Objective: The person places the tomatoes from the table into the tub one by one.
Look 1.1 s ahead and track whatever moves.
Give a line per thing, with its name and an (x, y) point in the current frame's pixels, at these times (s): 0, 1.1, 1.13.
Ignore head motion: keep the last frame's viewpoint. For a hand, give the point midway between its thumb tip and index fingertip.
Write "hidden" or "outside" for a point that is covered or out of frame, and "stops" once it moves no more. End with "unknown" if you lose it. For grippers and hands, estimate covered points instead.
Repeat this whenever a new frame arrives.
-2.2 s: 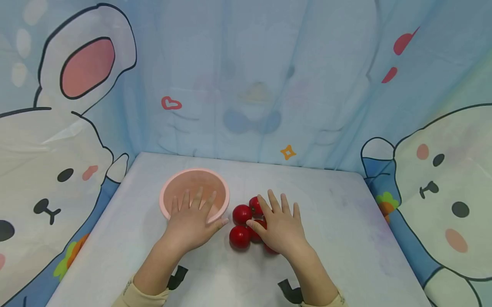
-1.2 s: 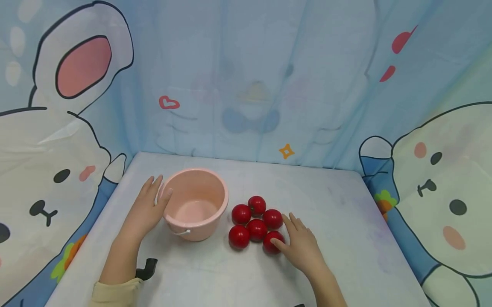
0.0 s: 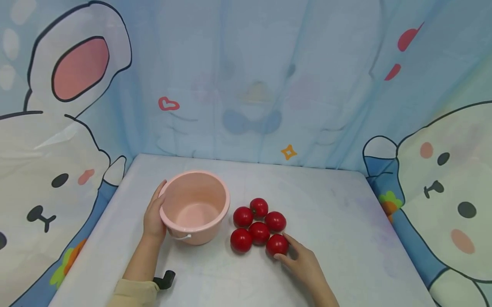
red tomato: (277, 246) (220, 172) (220, 172)
right hand: (290, 240) (244, 169) unknown

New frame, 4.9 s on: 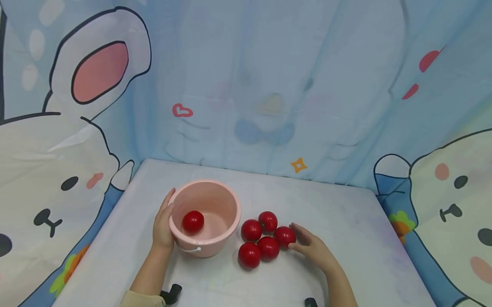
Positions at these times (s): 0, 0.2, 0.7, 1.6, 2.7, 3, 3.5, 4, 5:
red tomato: (284, 237) (284, 237) (285, 237) (294, 206) (258, 178) (236, 171) (202, 173) (189, 191) (188, 212)
right hand: (300, 229) (299, 231) (300, 232) (311, 204) (278, 176) (257, 168) (224, 168) (208, 185) (205, 206)

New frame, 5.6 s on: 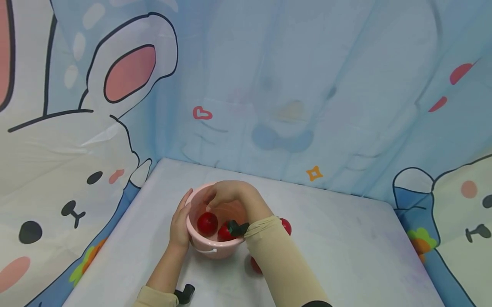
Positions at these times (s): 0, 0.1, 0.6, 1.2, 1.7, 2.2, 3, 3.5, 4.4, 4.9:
red tomato with green stem: (285, 227) (285, 227) (285, 227) (285, 227) (285, 227) (284, 229) (284, 229) (285, 228) (294, 188) (280, 183)
right hand: (220, 206) (221, 205) (245, 186) (301, 204) (301, 225) (298, 227) (296, 227) (298, 225) (309, 187) (297, 181)

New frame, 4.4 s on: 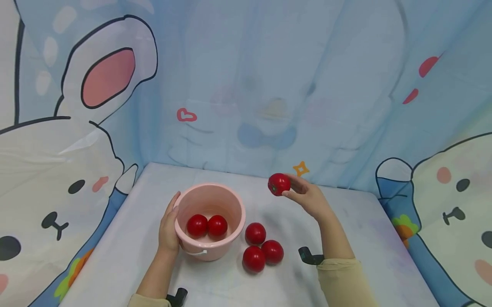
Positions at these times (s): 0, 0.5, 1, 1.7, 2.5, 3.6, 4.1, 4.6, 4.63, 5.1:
red tomato with green stem: (279, 184) (266, 180) (239, 168) (208, 177) (195, 205) (197, 224) stops
right hand: (295, 183) (283, 177) (258, 166) (226, 173) (211, 203) (212, 201) (243, 180) (283, 202) (284, 204) (289, 232)

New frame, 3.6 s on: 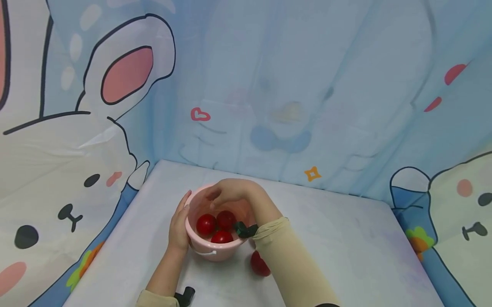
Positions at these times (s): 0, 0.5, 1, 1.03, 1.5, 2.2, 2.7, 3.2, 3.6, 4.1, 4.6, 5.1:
red tomato: (281, 257) (281, 257) (281, 257) (281, 257) (281, 257) (281, 257) (281, 257) (284, 255) (290, 237) (292, 226) (292, 215) (293, 205)
right hand: (223, 202) (255, 182) (295, 206) (296, 208) (299, 237) (294, 248) (294, 250) (297, 248) (304, 232) (307, 221) (308, 211) (308, 202)

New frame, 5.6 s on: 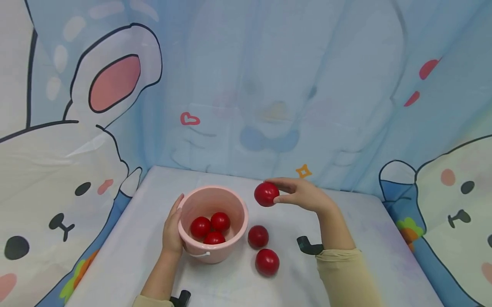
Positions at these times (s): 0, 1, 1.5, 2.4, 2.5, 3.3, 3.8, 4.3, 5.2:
red tomato: (266, 194) (222, 187) (205, 194) (198, 215) (198, 215) (201, 225) stops
right hand: (283, 189) (238, 183) (220, 189) (210, 211) (210, 212) (214, 206) (240, 188) (273, 207) (280, 251)

